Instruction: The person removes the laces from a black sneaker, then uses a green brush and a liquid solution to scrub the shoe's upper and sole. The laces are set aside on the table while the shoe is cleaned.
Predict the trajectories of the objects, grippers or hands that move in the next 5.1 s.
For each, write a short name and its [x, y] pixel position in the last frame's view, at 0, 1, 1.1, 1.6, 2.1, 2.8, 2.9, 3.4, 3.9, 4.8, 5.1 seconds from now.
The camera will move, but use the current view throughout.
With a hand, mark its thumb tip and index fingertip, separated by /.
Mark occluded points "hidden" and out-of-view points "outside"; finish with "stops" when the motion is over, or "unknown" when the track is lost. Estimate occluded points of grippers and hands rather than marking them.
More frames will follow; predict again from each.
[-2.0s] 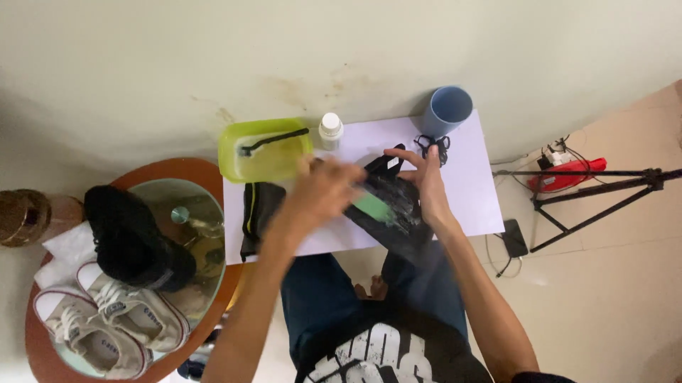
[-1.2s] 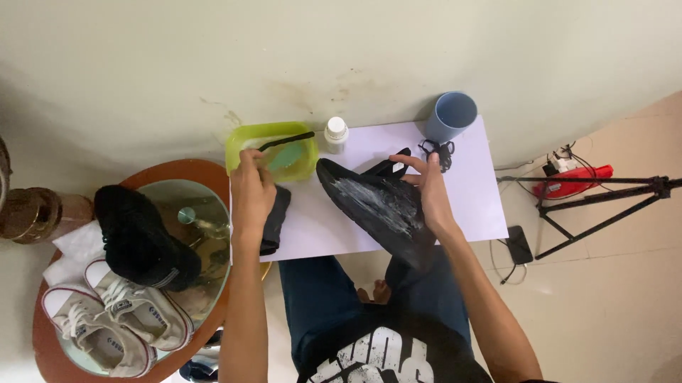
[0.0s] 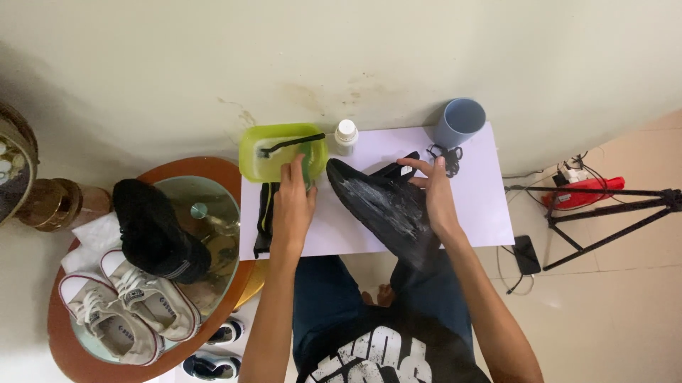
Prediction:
black sneaker: [388, 210] [389, 214] [389, 213] [394, 218] [407, 223] [398, 220] [399, 221] [401, 226] [401, 230] [394, 215] [393, 215]
dark gray and yellow cloth: [265, 217] [286, 211] [296, 216] [348, 167] [394, 199] [337, 176] [345, 183] [395, 182] [418, 191] [317, 222] [300, 218]
left hand: [312, 189]/[303, 158] [292, 216]/[266, 191] [298, 227]/[284, 206] [336, 189]/[364, 150] [389, 233]/[418, 217] [350, 197]/[368, 192] [361, 203]/[381, 194] [392, 192]/[417, 186] [404, 208]/[417, 174] [302, 237]/[313, 202] [300, 229]/[314, 210]
right hand: [447, 158]/[401, 161] [445, 162]/[402, 164] [439, 159]/[400, 162] [427, 191]/[413, 214] [433, 188]/[427, 215] [428, 191]/[425, 216] [428, 191]/[424, 215] [447, 187]/[404, 203] [451, 186]/[408, 199] [433, 208]/[422, 207] [424, 208]/[416, 214]

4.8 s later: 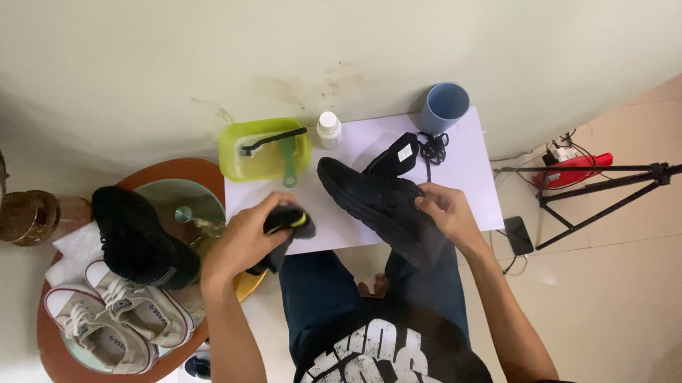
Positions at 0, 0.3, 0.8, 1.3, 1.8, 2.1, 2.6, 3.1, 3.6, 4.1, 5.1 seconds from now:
black sneaker: [382, 207] [380, 208] [375, 210] [372, 209] [371, 209] [372, 209] [362, 215] [351, 208] [365, 190] [368, 185] [377, 185]
green scrub brush: [288, 161] [288, 161] [288, 161] [287, 159] [273, 157] [274, 157] [264, 174] [305, 197] [317, 197] [306, 189] [307, 191]
dark gray and yellow cloth: [282, 228] [278, 219] [277, 214] [252, 210] stops
left hand: [287, 235]/[296, 200] [288, 226]/[301, 206] [271, 210]/[281, 200] [303, 169]/[280, 157] [272, 169]/[268, 156] [269, 166]/[266, 157] [258, 180]/[257, 174] [296, 204]/[296, 199] [309, 202]/[309, 196] [297, 200]/[299, 196] [299, 202]/[302, 197]
right hand: [420, 198]/[409, 198] [411, 198]/[403, 205] [398, 199]/[379, 189] [402, 198]/[379, 184] [405, 194]/[383, 180] [405, 194]/[383, 179] [390, 188]/[366, 163] [374, 197]/[352, 182] [386, 187]/[386, 196] [374, 201]/[377, 199] [372, 216]/[378, 212]

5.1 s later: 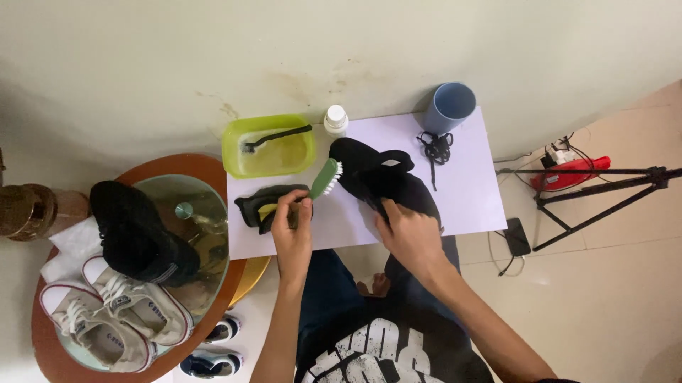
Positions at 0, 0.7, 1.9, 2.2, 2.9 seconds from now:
green scrub brush: [318, 187] [318, 187] [336, 192] [338, 192] [351, 196]
left hand: [307, 199]/[309, 194] [305, 198]/[308, 194] [327, 205]/[327, 199] [328, 205]/[329, 199] [340, 211]/[341, 203]
right hand: [379, 214]/[385, 210] [381, 189]/[376, 187] [383, 222]/[374, 194] [379, 214]/[385, 199] [391, 200]/[390, 174]

